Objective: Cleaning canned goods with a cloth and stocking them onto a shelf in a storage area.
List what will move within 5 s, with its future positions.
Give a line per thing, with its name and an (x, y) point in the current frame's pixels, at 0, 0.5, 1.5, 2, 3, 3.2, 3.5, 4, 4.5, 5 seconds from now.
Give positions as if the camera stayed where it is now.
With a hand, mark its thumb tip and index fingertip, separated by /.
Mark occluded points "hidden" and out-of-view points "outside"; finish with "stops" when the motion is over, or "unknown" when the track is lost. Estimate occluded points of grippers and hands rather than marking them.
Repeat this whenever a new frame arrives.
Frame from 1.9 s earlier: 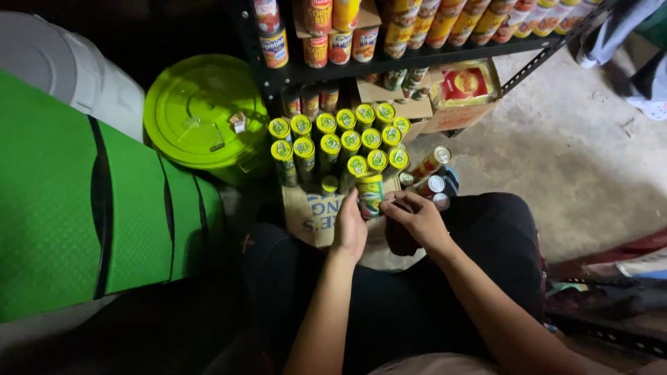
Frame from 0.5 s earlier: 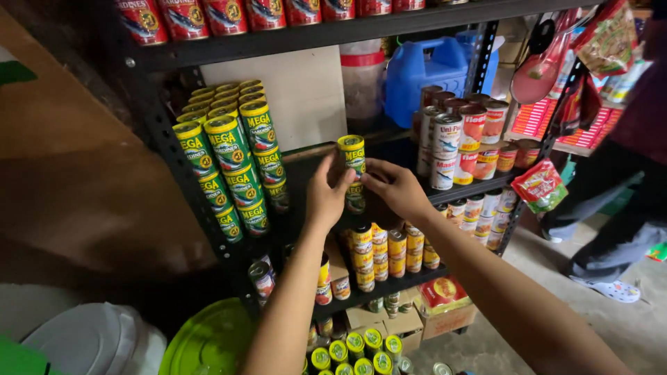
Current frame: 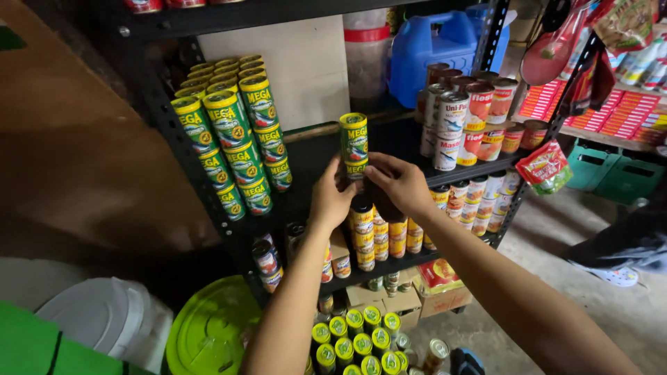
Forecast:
brown cloth: (388, 204) (387, 202) (441, 341) (430, 359) (411, 371) outside outside outside outside outside
left hand: (361, 184)/(344, 151) (369, 181)/(346, 149) (336, 251)/(315, 231) outside outside outside/(377, 374) outside outside outside outside
right hand: (369, 171)/(368, 157) (370, 172)/(372, 147) (441, 307)/(425, 310) (441, 336)/(429, 328) (415, 348)/(405, 344) (413, 355)/(405, 354) outside outside outside outside

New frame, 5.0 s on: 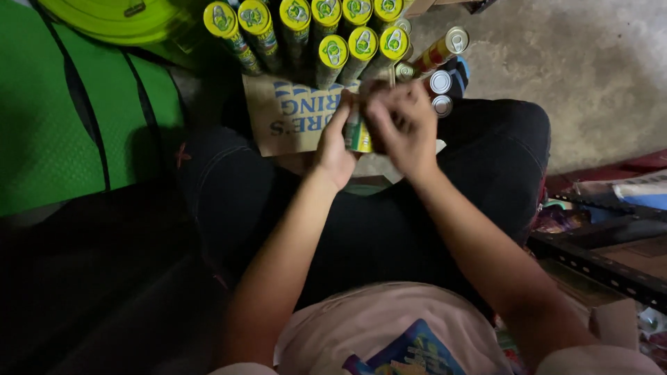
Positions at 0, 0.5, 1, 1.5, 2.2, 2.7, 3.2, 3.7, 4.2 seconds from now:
green and yellow Mega sardine can: (361, 127) (363, 123) (355, 121) (356, 117) (353, 125) (349, 126) (340, 111) (347, 114) (346, 121)
brown cloth: (379, 112) (384, 102) (376, 100) (372, 118) (371, 108) (366, 109) (357, 131) (360, 123) (371, 105)
left hand: (341, 99)/(362, 94) (340, 100)/(365, 95) (332, 94)/(359, 92) (340, 95)/(360, 95) (338, 93)/(362, 90) (334, 97)/(361, 92) (307, 83)/(354, 89) (323, 86)/(356, 88) (324, 98)/(348, 96)
right hand: (364, 118)/(367, 109) (369, 111)/(375, 104) (368, 102)/(368, 90) (368, 116)/(370, 110) (365, 111)/(363, 100) (365, 111)/(365, 97) (345, 147)/(343, 131) (351, 140)/(347, 126) (362, 106)/(360, 86)

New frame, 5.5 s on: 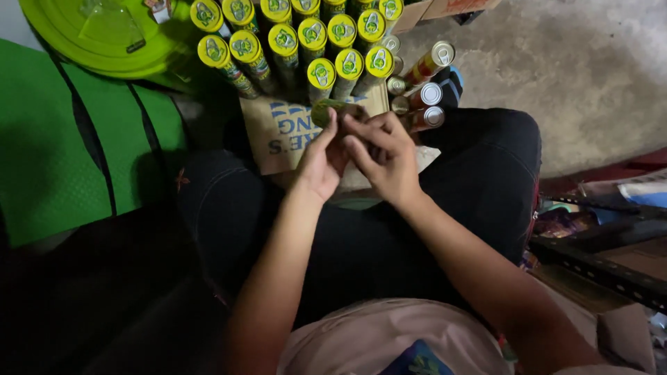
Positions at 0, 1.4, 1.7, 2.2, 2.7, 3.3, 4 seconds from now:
brown cloth: (356, 130) (373, 128) (364, 127) (368, 147) (371, 124) (375, 141) (368, 125)
right hand: (352, 143)/(354, 117) (358, 132)/(363, 112) (356, 142)/(357, 118) (350, 155)/(345, 138) (363, 133)/(367, 115) (359, 144)/(361, 129) (361, 131)/(363, 115)

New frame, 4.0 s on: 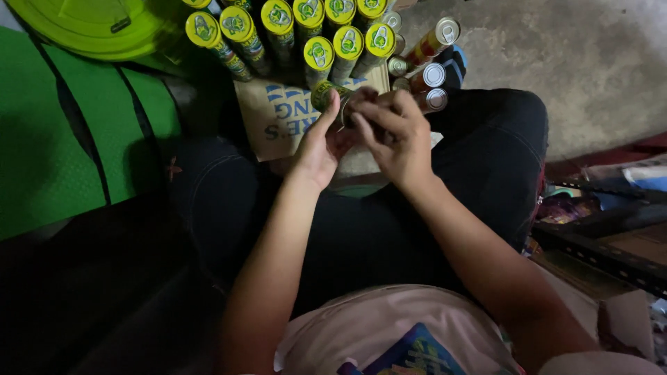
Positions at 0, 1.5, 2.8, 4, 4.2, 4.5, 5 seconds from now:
green and yellow Mega sardine can: (333, 102) (342, 111) (345, 113) (344, 117) (343, 118) stops
brown cloth: (366, 112) (379, 132) (369, 130) (369, 118) (361, 124) (364, 120) (358, 121)
left hand: (330, 100)/(352, 101) (349, 125)/(346, 87) (339, 126)/(345, 90) (331, 134)/(349, 94) (333, 129)/(348, 96) (332, 131)/(344, 98) (331, 129)/(342, 96)
right hand: (359, 119)/(361, 102) (393, 101)/(382, 99) (354, 142)/(346, 123) (360, 121)/(358, 102) (353, 134)/(346, 114) (357, 127)/(352, 108) (352, 127)/(349, 108)

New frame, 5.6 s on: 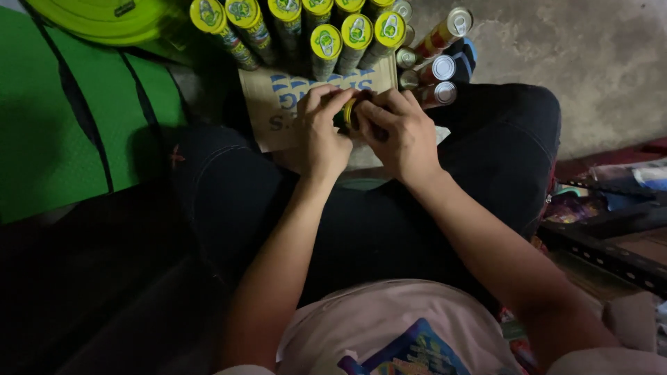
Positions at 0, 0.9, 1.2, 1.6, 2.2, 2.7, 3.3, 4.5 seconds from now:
green and yellow Mega sardine can: (348, 114) (346, 105) (345, 107) (349, 108) (345, 109) (337, 101) (347, 107) (347, 107)
brown cloth: (370, 116) (372, 111) (370, 104) (364, 122) (366, 115) (406, 119) (405, 119) (386, 159)
left hand: (343, 125)/(353, 91) (340, 118)/(348, 83) (343, 122)/(353, 84) (350, 114)/(351, 85) (356, 116)/(357, 87) (357, 97)/(330, 73) (374, 95)/(334, 79) (352, 118)/(335, 81)
right hand: (363, 125)/(357, 107) (365, 122)/(360, 109) (364, 110)/(363, 92) (352, 135)/(346, 116) (359, 121)/(358, 105) (424, 83)/(405, 75) (424, 78)/(394, 77) (371, 127)/(368, 113)

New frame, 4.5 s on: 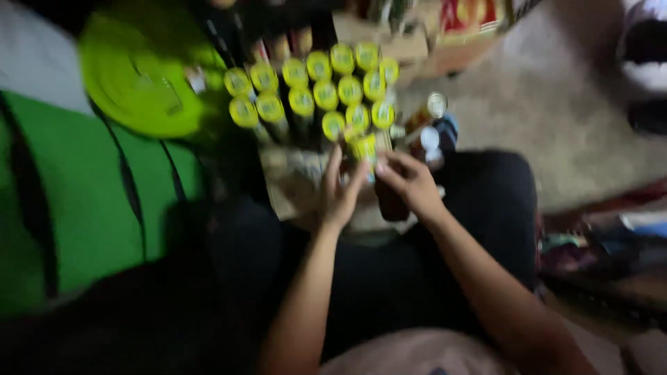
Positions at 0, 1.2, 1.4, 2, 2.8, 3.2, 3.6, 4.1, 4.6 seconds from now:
green and yellow Mega sardine can: (363, 152) hidden outside outside hidden hidden hidden hidden hidden
brown cloth: (392, 198) outside outside outside outside outside outside (395, 158) (412, 168)

